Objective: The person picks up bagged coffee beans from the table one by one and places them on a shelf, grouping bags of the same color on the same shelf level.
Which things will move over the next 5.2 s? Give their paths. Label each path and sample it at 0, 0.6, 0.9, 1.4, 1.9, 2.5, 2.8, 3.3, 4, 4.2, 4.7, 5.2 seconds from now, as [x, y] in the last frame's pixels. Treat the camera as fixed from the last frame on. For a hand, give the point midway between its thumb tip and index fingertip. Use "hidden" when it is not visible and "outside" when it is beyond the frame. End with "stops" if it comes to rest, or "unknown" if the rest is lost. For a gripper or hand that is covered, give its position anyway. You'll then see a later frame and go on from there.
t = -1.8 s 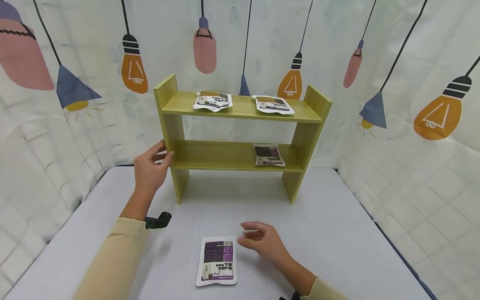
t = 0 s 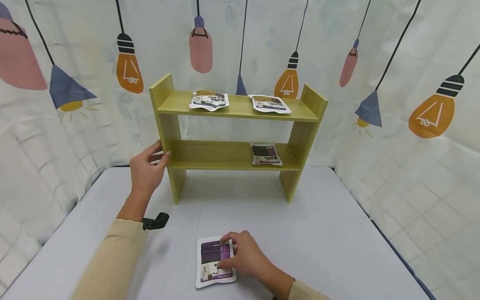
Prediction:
purple and white coffee bag: [216, 262] [216, 262] [215, 261] [214, 260] [215, 260] [214, 260] [216, 257] [216, 247] [216, 226] [215, 223] [214, 212] [212, 206]
right hand: [211, 259] [211, 259] [210, 258] [210, 259] [208, 260] [207, 261] [207, 257] [208, 246] [211, 225] [210, 222] [209, 210] [208, 204]

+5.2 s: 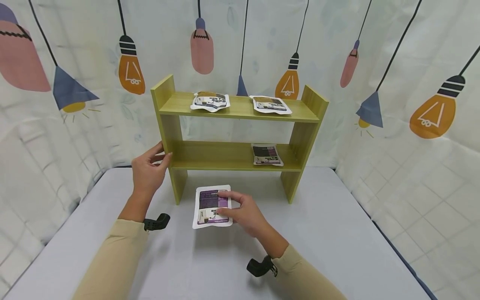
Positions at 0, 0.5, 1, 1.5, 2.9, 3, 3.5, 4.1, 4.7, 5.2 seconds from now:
purple and white coffee bag: [213, 206] [212, 200] [212, 190] [211, 183] [209, 174] [209, 174] [209, 172] [209, 167] [209, 165] [207, 163]
right hand: [209, 204] [208, 198] [209, 188] [208, 181] [206, 179] [205, 179] [204, 178] [203, 174] [203, 171] [202, 170]

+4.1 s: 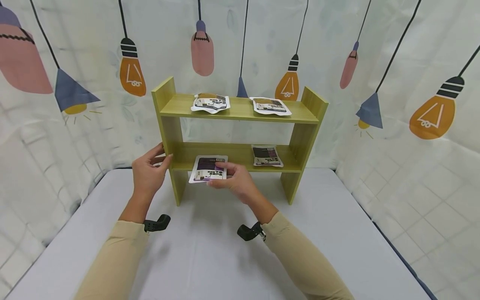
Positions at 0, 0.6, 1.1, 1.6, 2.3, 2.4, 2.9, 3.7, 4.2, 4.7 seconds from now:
purple and white coffee bag: [209, 168] [209, 166] [207, 164] [207, 162] [207, 161] [207, 160] [208, 159] [207, 158] stops

